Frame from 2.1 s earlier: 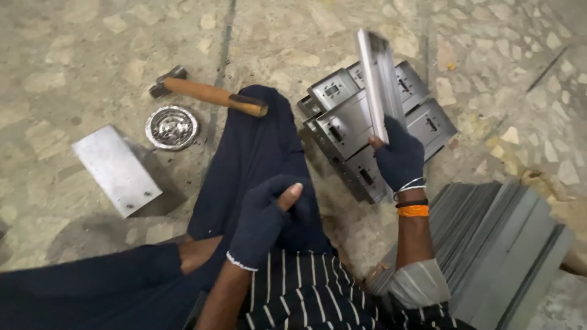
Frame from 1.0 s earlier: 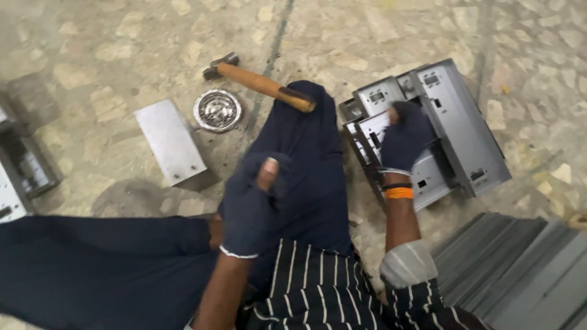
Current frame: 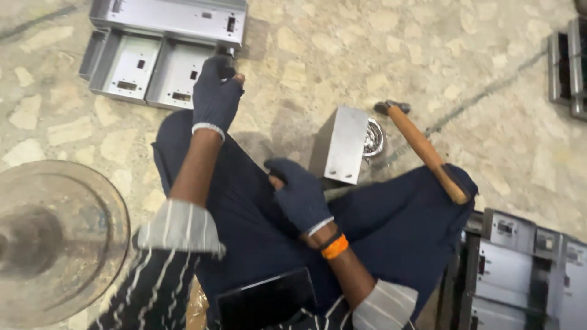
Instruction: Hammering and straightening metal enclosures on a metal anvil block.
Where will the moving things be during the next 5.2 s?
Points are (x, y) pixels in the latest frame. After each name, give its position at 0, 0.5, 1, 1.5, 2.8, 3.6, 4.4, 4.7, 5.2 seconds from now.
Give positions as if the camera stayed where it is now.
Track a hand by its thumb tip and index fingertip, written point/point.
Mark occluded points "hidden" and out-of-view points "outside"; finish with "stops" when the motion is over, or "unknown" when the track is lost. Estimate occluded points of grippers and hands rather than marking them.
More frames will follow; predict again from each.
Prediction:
long grey metal enclosure: (170, 16) (168, 17) (181, 44) (255, 69) (376, 109) (357, 115) stops
left hand: (241, 76)/(227, 59) (239, 71)/(226, 47) (236, 84)/(235, 83) (262, 132)/(262, 137) (351, 96)/(348, 83) (338, 119)/(335, 107) (340, 121)/(335, 109) stops
right hand: (273, 178)/(270, 163) (271, 180)/(270, 169) (267, 179)/(266, 167) (277, 133)/(246, 131) (386, 174)/(415, 135) (355, 177)/(380, 147) (358, 177)/(382, 149) stops

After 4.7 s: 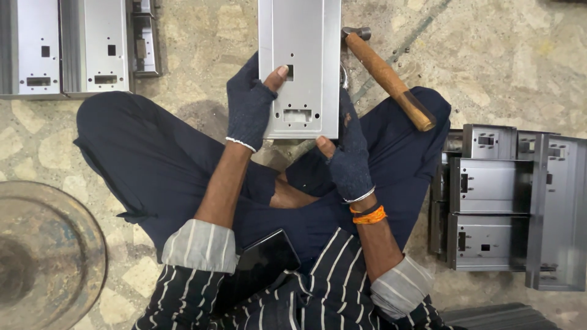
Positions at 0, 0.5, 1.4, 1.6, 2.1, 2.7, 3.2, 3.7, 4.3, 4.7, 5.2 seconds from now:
long grey metal enclosure: (299, 62) (303, 61) (302, 40) (301, 45) (304, 58) (305, 67) (306, 64) (306, 62) (306, 61) (305, 61) (221, 57)
wooden-handled hammer: (385, 77) (385, 77) (376, 60) (407, 117) (393, 170) (450, 185) (449, 198) (575, 230) (552, 218) (367, 182) (393, 93)
left hand: (285, 69)/(278, 53) (287, 70)/(281, 53) (286, 80)/(282, 64) (285, 77)/(283, 63) (289, 84)/(287, 71) (292, 83)/(289, 71) (292, 82)/(289, 69) (292, 82)/(289, 68) (292, 83)/(290, 70) (290, 83)/(287, 71) (226, 91)/(270, 90)
right hand: (315, 134)/(341, 95) (321, 134)/(344, 96) (375, 84)/(386, 73) (383, 139)/(398, 120) (366, 208)/(385, 189) (362, 200)/(384, 174) (373, 202)/(406, 169) (375, 201)/(393, 177) (353, 207)/(361, 186) (346, 184)/(354, 192) (385, 85)/(386, 75)

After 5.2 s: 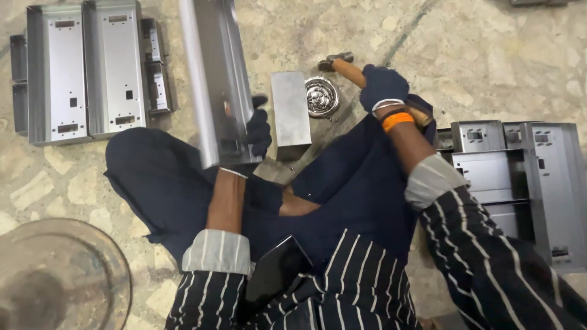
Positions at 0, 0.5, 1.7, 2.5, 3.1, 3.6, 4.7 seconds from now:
left hand: (225, 105)/(263, 100) (226, 108)/(262, 111) stops
right hand: (366, 85)/(366, 76) (313, 105)/(310, 101) (317, 83)/(319, 79) (300, 117)/(301, 109) (287, 133)/(283, 126) (283, 137)/(285, 131) (301, 136)/(286, 123)

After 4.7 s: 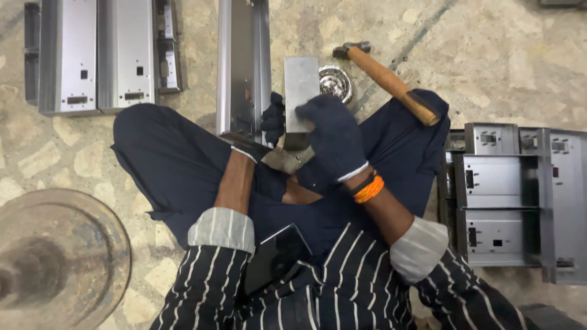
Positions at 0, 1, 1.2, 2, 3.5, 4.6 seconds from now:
long grey metal enclosure: (244, 66) (241, 79) (240, 81) (247, 82) (305, 80) (306, 82)
left hand: (243, 90)/(275, 99) (240, 87)/(274, 97) (239, 90)/(271, 97) (246, 90)/(278, 95) (291, 84)/(286, 76) (294, 86)/(289, 78)
right hand: (315, 127)/(301, 112) (295, 128)/(290, 99) (324, 122)/(327, 94) (316, 127)/(313, 102) (329, 127)/(335, 112) (333, 124)/(336, 113)

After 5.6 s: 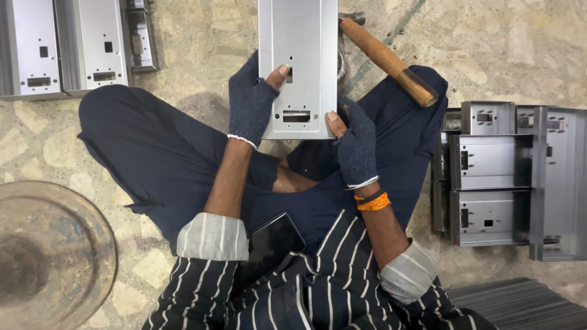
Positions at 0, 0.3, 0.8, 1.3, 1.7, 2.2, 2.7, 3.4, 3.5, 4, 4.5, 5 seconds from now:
long grey metal enclosure: (297, 62) (297, 65) (298, 65) (297, 52) (294, 47) (296, 46) (298, 48) (301, 48) (303, 47) (301, 48) (296, 46) (296, 40)
wooden-handled hammer: (385, 59) (385, 59) (385, 59) (385, 59) (372, 44) (367, 136) (364, 144) (342, 155) (347, 151) (343, 154) (358, 139) (357, 143)
right hand: (330, 112)/(334, 100) (330, 112)/(335, 100) (331, 111)/(335, 100) (361, 60)/(369, 37) (359, 34)/(363, 29) (355, 154)/(371, 138) (347, 159)/(359, 147) (329, 164)/(342, 151) (330, 160)/(344, 150) (328, 165)/(339, 156) (342, 144)/(352, 127) (342, 157)/(353, 131)

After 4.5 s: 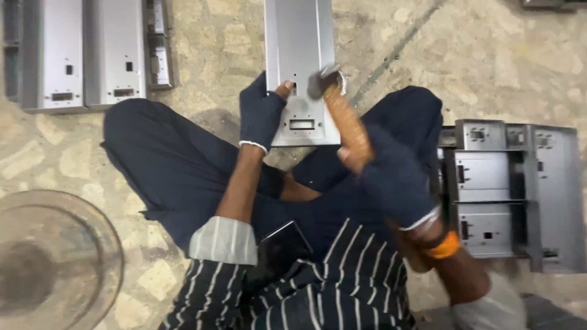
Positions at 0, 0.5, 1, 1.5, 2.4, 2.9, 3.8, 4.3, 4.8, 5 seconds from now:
long grey metal enclosure: (300, 67) (300, 62) (300, 64) (303, 62) (304, 65) (235, 62) stops
wooden-handled hammer: (358, 142) (357, 149) (346, 157) (381, 131) (374, 131) (376, 77) stops
left hand: (289, 84)/(287, 75) (289, 83)/(284, 72) (290, 83)/(286, 71) (292, 84)/(289, 77) (287, 84)/(284, 79) (242, 98)/(272, 98) (241, 97)/(268, 104) stops
right hand: (344, 146)/(352, 133) (344, 161)/(353, 138) (334, 168)/(343, 159) (337, 167)/(344, 147) (358, 136)/(361, 128) (370, 81)/(368, 68) (325, 84)/(326, 80) (314, 94)/(313, 81) (320, 84)/(317, 79) (315, 86)/(312, 76)

